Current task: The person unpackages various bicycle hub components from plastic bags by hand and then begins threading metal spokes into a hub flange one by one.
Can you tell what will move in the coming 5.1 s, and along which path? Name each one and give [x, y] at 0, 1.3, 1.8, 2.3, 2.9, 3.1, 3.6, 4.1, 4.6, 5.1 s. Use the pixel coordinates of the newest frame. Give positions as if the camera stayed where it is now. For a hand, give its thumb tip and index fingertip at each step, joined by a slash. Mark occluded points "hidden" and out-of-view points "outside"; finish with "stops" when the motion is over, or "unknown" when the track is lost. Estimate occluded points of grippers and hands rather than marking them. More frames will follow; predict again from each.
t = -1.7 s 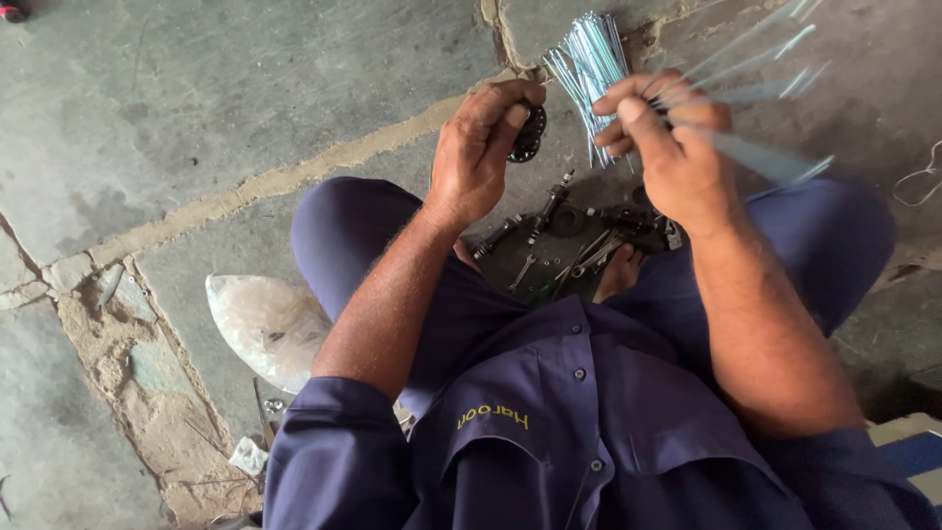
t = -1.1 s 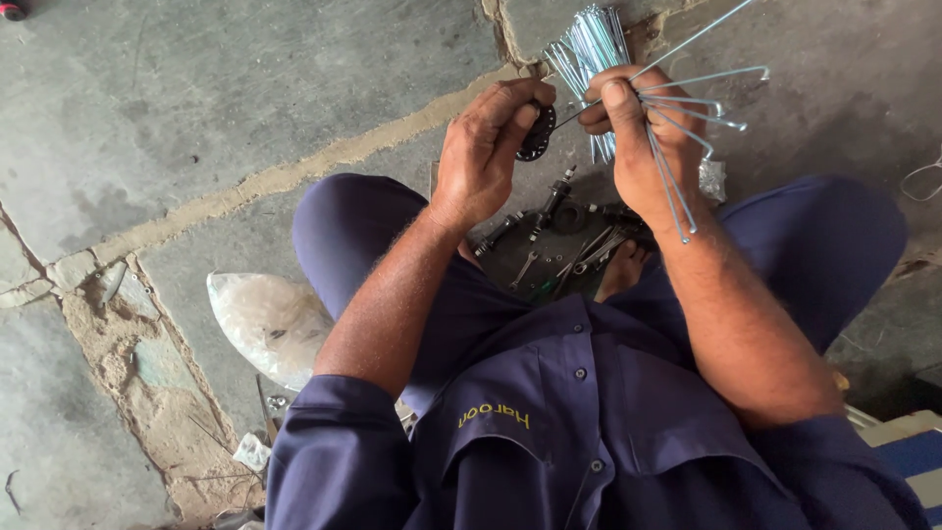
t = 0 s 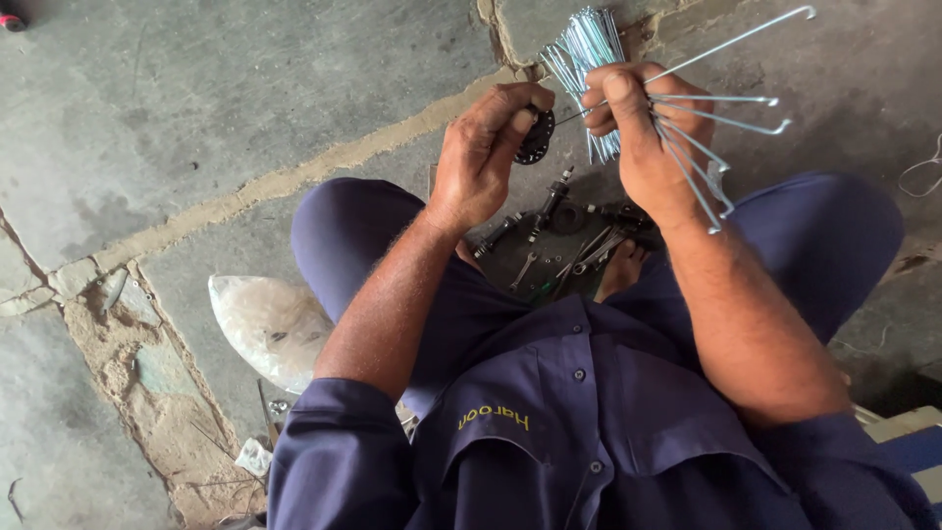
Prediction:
black bicycle hub: [533, 134] [515, 130] [507, 131] [509, 132] [512, 134] [513, 136] [509, 128] [512, 130] [508, 122] [514, 128]
small bunch of metal spokes: [674, 121] [696, 146] [654, 148] [609, 171] [657, 116] [646, 115] [673, 131] [647, 128] [688, 89] [706, 66]
left hand: [528, 115]/[546, 96] [533, 119]/[521, 105] [528, 117]/[511, 104] [530, 118]/[511, 107] [535, 118]/[515, 108] [535, 119]/[516, 107] [523, 114]/[512, 102] [525, 116]/[515, 101] [519, 108]/[516, 91] [519, 115]/[520, 91]
right hand: [617, 80]/[594, 82] [641, 112]/[631, 102] [593, 110]/[587, 96] [571, 123]/[568, 109] [600, 93]/[582, 84] [585, 95]/[573, 85] [621, 94]/[608, 84] [596, 87]/[583, 71] [640, 85]/[632, 84] [663, 60]/[633, 65]

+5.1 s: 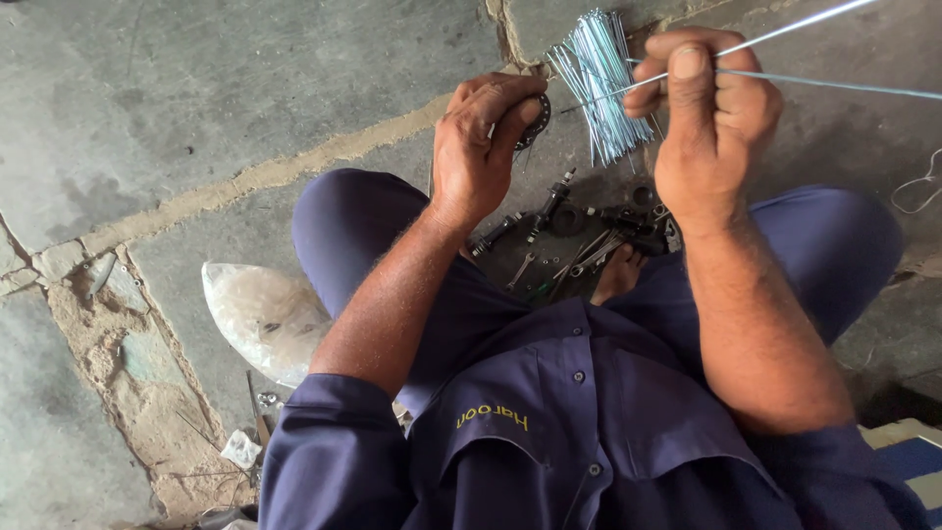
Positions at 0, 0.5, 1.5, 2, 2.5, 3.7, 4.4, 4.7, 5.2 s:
black bicycle hub: [528, 119] [530, 118] [535, 117] [492, 131] [481, 124] [491, 118] [506, 122] [506, 123] [517, 124]
large bunch of metal spokes: hidden hidden hidden hidden [604, 119] [856, 75] outside outside [903, 264]
left hand: [534, 106]/[536, 83] [535, 107]/[539, 83] [534, 109]/[539, 85] [483, 129]/[490, 112] [481, 132]/[481, 97] [505, 126]/[485, 90] [514, 130]/[498, 101] [517, 133]/[504, 101] [532, 131]/[517, 102]
right hand: [686, 53]/[654, 59] [584, 67]/[587, 71] [729, 2]/[664, 12] [627, 93]/[634, 81] [611, 118]/[617, 107] [832, 77]/[836, 61] outside outside outside

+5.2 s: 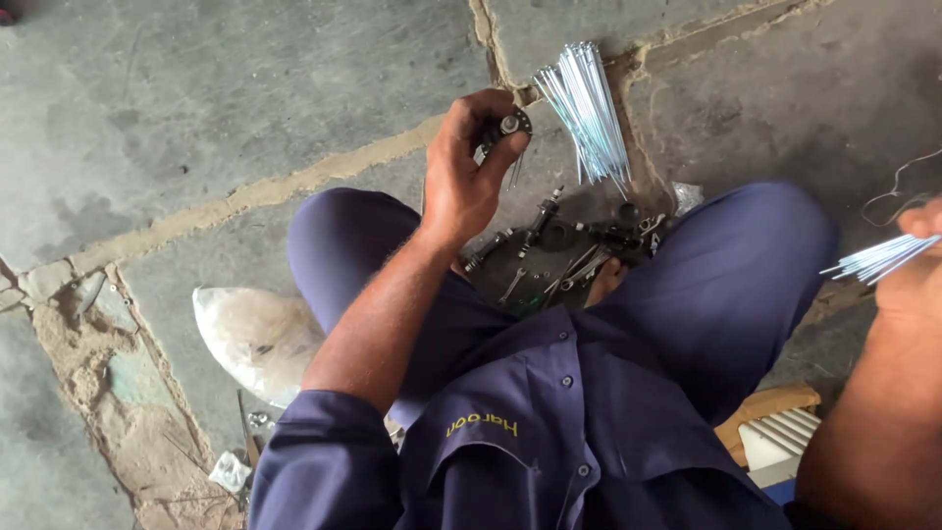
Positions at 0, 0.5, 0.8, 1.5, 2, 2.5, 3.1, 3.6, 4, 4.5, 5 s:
black bicycle hub: [508, 131] [505, 126] [502, 132] [498, 131] [496, 132] [499, 132] [516, 144] stops
large bunch of metal spokes: [886, 256] outside outside outside outside outside [744, 176] [674, 157] [649, 159] [570, 181] [582, 169]
left hand: [523, 138]/[507, 110] [516, 137]/[504, 105] [514, 140]/[502, 112] [505, 138]/[495, 109] [504, 140]/[494, 111] [509, 137]/[503, 112] [523, 141]/[526, 115] [525, 141]/[530, 117] [525, 141]/[531, 116] [524, 147]/[530, 122] [517, 137]/[523, 112]
right hand: outside/[941, 176] outside outside outside outside/[921, 220] [893, 200]/[889, 199] [670, 125]/[665, 117] [608, 100]/[595, 104] [585, 110]/[575, 112] [543, 130]/[548, 125] [547, 124]/[546, 122]

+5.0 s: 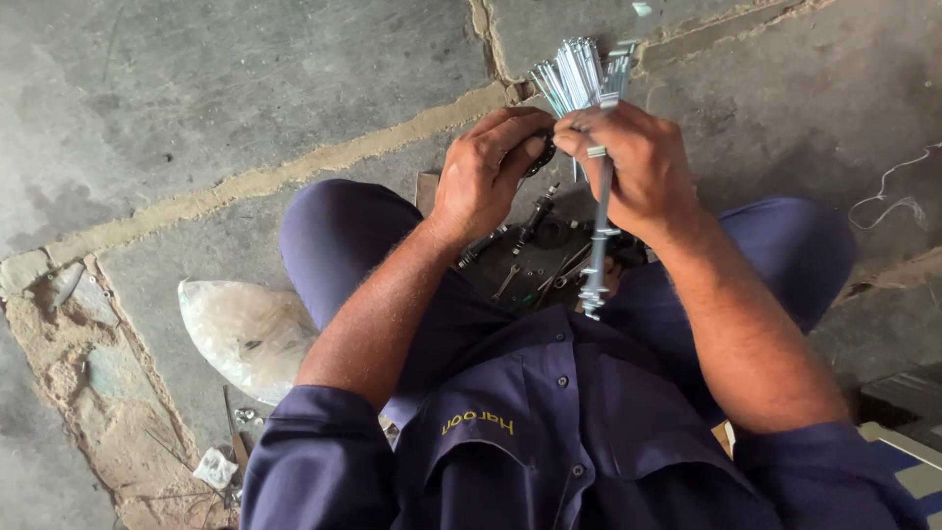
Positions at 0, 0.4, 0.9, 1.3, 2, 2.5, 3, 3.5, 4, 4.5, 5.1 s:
large bunch of metal spokes: [605, 177] [656, 167] [635, 175] [649, 180] [644, 168] [594, 183] [654, 166] [595, 175] [603, 168] [611, 161] [584, 175]
right hand: [573, 130]/[571, 128] [601, 107]/[593, 108] [572, 135]/[570, 133] [595, 114]/[588, 117] [592, 114]/[579, 126] [554, 134]/[560, 131] [601, 102]/[584, 106] [562, 129]/[562, 121] [559, 134]/[563, 115] [588, 126]/[581, 118] [550, 144]/[556, 144]

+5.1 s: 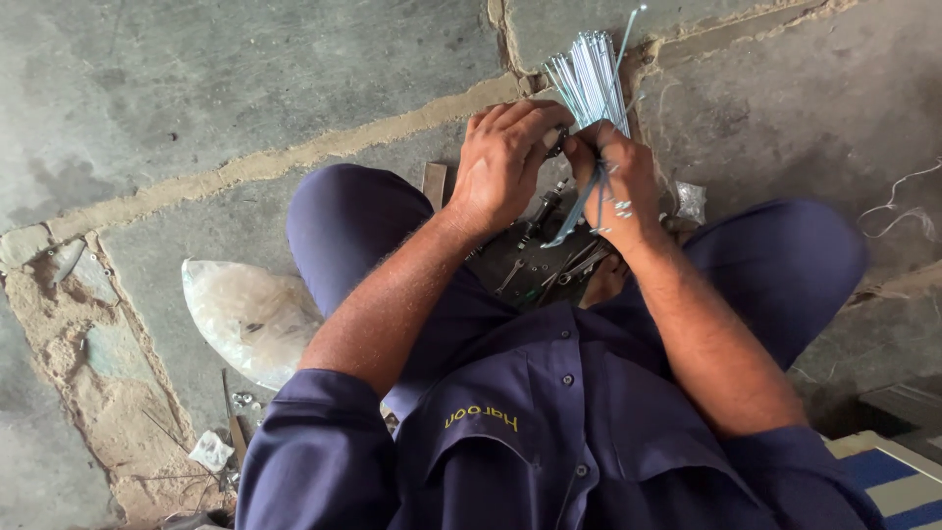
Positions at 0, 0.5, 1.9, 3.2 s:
large bunch of metal spokes: [603, 174] [740, 138] [619, 191] [660, 173]
left hand: [542, 138]/[566, 111] [562, 134]/[576, 119] [556, 131]/[570, 115] [550, 134]/[568, 119]
right hand: [570, 140]/[576, 140] [652, 76]/[652, 91] [582, 133]/[589, 123] [607, 110]/[609, 94]

